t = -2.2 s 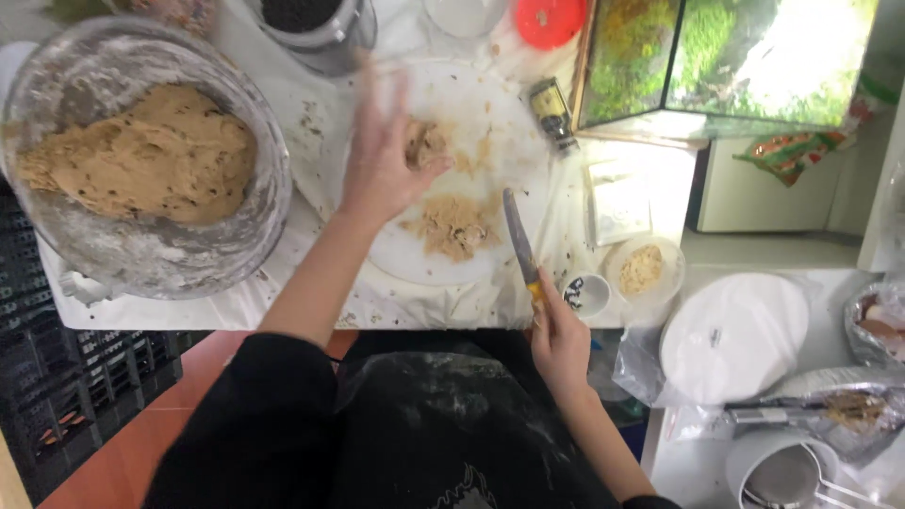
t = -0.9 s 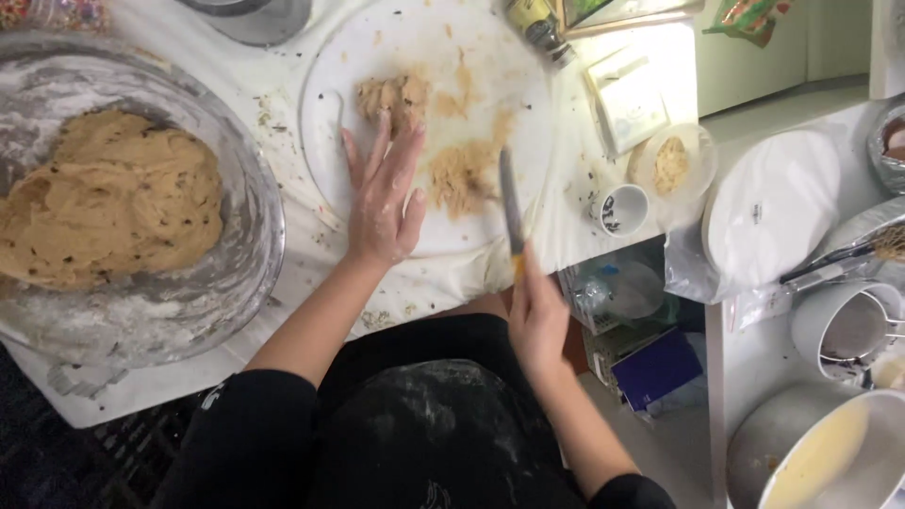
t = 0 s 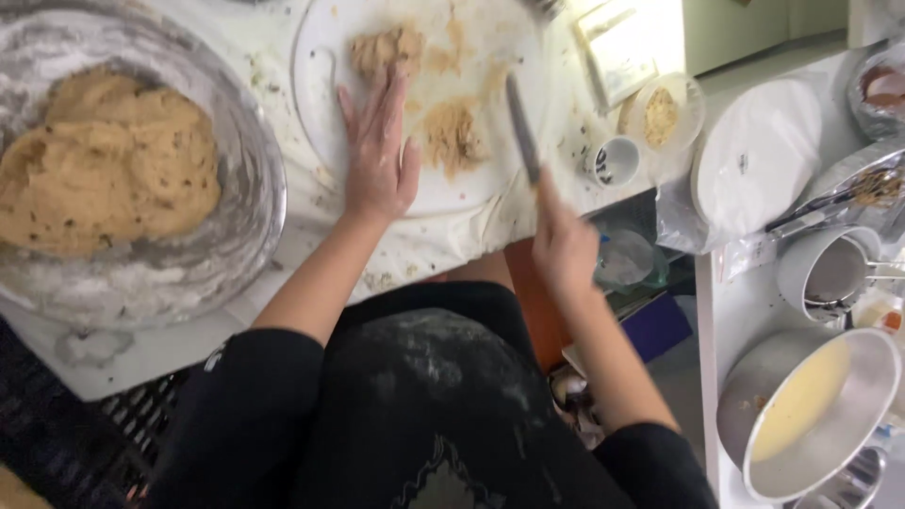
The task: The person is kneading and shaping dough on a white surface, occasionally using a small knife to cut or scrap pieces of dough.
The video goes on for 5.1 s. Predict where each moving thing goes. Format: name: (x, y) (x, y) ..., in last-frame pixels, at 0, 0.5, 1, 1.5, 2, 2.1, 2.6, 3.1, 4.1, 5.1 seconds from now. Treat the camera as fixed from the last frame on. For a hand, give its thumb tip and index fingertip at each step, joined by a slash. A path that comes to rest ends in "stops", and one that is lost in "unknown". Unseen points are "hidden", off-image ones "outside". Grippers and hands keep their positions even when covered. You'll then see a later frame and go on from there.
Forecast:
yellow-handled knife: (532, 163) (464, 185) (479, 189) (486, 177) (453, 216) (451, 218) (520, 184) (526, 198) (566, 101) outside
lump of cookie dough: (386, 52) (386, 52) (386, 52) (386, 52) (386, 52) (386, 52) (386, 52) (384, 52) (425, 27) (496, 108)
cookie dough scraps: (452, 136) (445, 146) (443, 153) (443, 153) (430, 190) (425, 198) (440, 183) hidden hidden hidden
left hand: (415, 140)/(399, 75) (411, 140)/(393, 76) (413, 142)/(394, 77) (411, 139)/(392, 75) (411, 139)/(391, 72) (414, 141)/(396, 73) (451, 190)/(451, 151) (413, 75)/(399, 40) (413, 21)/(412, 2) (402, 161)/(366, 92)
right hand: (534, 216)/(537, 172) (481, 226)/(482, 184) (487, 235)/(492, 192) (490, 225)/(499, 184) (476, 254)/(469, 212) (476, 256)/(468, 219) (529, 227)/(526, 188) (542, 234)/(538, 196) (598, 135)/(582, 94) (526, 65)/(497, 97)

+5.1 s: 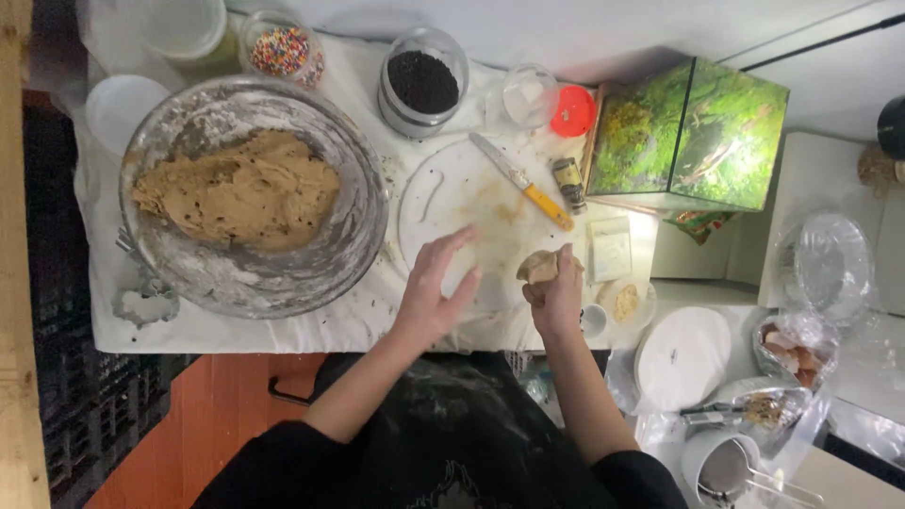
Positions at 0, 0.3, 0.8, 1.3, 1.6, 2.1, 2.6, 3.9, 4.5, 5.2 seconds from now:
lump of cookie dough: (542, 271) (488, 249) (533, 260) (514, 256) (544, 283) (548, 260) (526, 254) (525, 268) (536, 263) (509, 261)
left hand: (484, 284)/(482, 238) (488, 238)/(495, 220) (523, 239)/(518, 251) (486, 227)/(514, 230) (530, 246)/(526, 262) (549, 280)/(553, 247) (502, 228)/(501, 197) (521, 265)/(529, 235) (503, 282)/(501, 268) (502, 255)/(494, 236)
right hand: (567, 253)/(540, 262) (455, 321)/(479, 257) (534, 247)/(533, 239) (524, 278)/(516, 230) (541, 327)/(522, 262) (595, 251)/(541, 211) (539, 258)/(533, 227) (562, 312)/(585, 224) (580, 216)/(563, 225) (499, 272)/(508, 232)

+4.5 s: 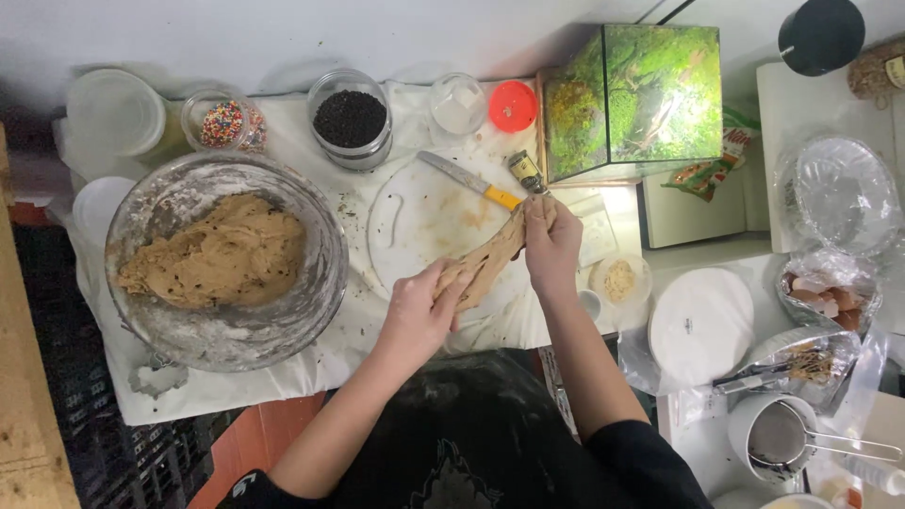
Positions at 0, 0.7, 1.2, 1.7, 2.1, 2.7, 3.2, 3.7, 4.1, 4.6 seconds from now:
lump of cookie dough: (489, 256) (459, 260) (472, 250) (416, 228) (543, 238) (480, 257) (482, 264) (411, 286) (381, 267) (491, 284)
left hand: (462, 281)/(461, 269) (452, 256)/(447, 241) (452, 270)/(460, 259) (419, 217)/(423, 213) (493, 343)/(453, 296) (470, 249)/(455, 208) (491, 292)/(451, 219) (446, 277)/(429, 246) (430, 290)/(357, 217) (471, 309)/(426, 231)
right hand: (527, 203)/(515, 215) (454, 272)/(457, 233) (520, 211)/(490, 229) (487, 302)/(525, 224) (565, 216)/(547, 220) (539, 295)/(510, 229) (521, 242)/(505, 220) (485, 314)/(457, 241) (543, 288)/(502, 235) (529, 247)/(498, 257)

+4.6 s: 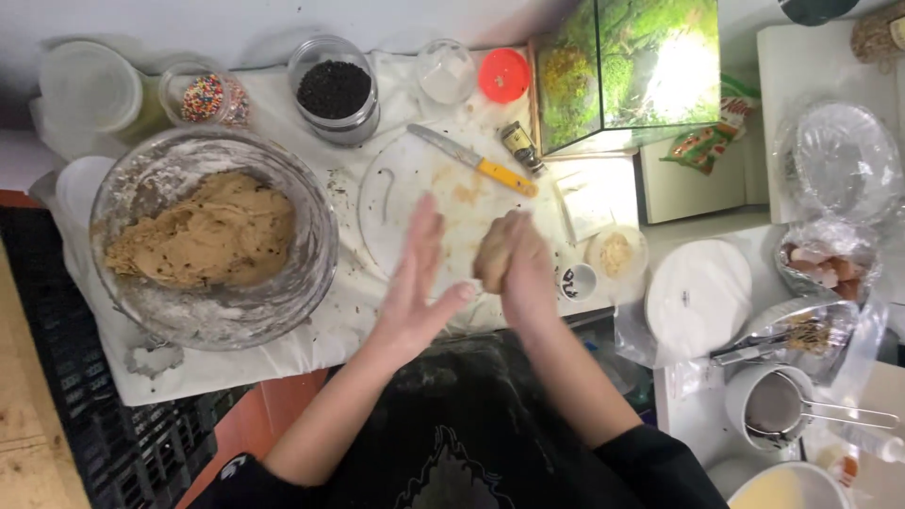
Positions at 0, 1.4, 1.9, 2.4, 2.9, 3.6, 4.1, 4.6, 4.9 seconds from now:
lump of cookie dough: (493, 259) (445, 275) (425, 239) (421, 254) (433, 243) (401, 231) (461, 229) (417, 247) (420, 226)
left hand: (472, 284)/(424, 203) (456, 283)/(433, 269) (436, 263)/(420, 230) (427, 272)/(416, 249) (444, 260)/(436, 230) (420, 253)/(410, 224) (469, 247)/(456, 215) (428, 239)/(420, 227) (432, 247)/(429, 223)
right hand: (533, 219)/(501, 231) (494, 193)/(498, 194) (442, 240)/(434, 223) (507, 206)/(495, 210) (486, 221)/(449, 194) (515, 205)/(512, 190) (494, 224)/(468, 195) (493, 219)/(486, 235) (510, 214)/(483, 199)

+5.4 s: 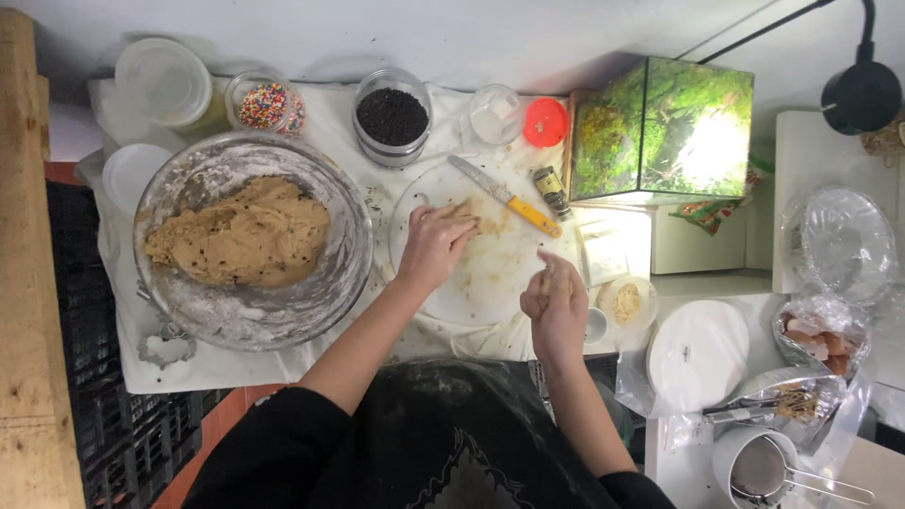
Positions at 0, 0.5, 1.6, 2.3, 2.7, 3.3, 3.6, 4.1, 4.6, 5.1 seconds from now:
lump of cookie dough: (460, 216) (463, 184) (408, 186) stops
small cookie dough ball: (553, 284) hidden hidden hidden hidden (507, 323) (502, 294) (483, 311) (496, 288) (486, 283)
left hand: (470, 235)/(474, 226) (472, 207)/(467, 157) (487, 256)/(498, 220) (413, 260)/(461, 218) (416, 282)/(448, 209) (477, 290)/(495, 239) (472, 285)/(482, 232) (465, 275)/(465, 218) (461, 253)/(483, 213) (461, 273)/(470, 236)
right hand: (567, 270)/(542, 263) (570, 277)/(552, 295) (513, 281)/(543, 220) (486, 310)/(495, 221) (458, 341)/(473, 240) (535, 295)/(526, 211) (518, 271)/(515, 191) (516, 292)/(502, 210) (511, 275)/(526, 203) (484, 293)/(484, 223)

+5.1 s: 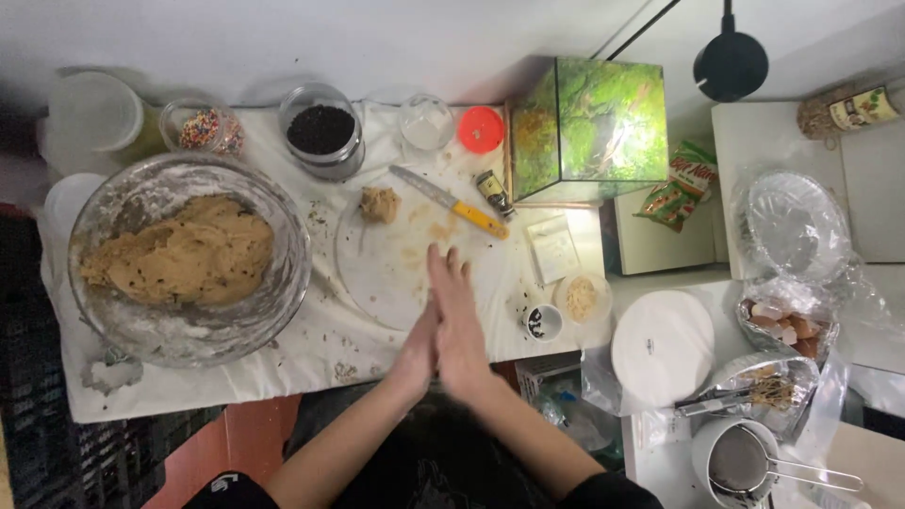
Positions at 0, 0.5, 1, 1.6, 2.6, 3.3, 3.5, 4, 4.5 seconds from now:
small cookie dough ball: (445, 312) (435, 308) (423, 304) hidden (427, 325) (448, 311) (410, 286) (422, 283) (430, 288)
left hand: (425, 301)/(435, 263) (336, 265)/(391, 236) (383, 293)/(420, 258) (368, 321)/(410, 265) (387, 281)/(452, 273) (389, 351)/(343, 285) (348, 361)/(300, 310) (286, 389)/(262, 351) (308, 382)/(291, 340)
right hand: (442, 323)/(443, 251) (360, 322)/(364, 242) (419, 293)/(432, 213) (412, 338)/(422, 261) (494, 309)/(464, 226) (464, 266)/(447, 283) (432, 260)/(404, 269) (426, 294)/(415, 269) (437, 289)/(423, 286)

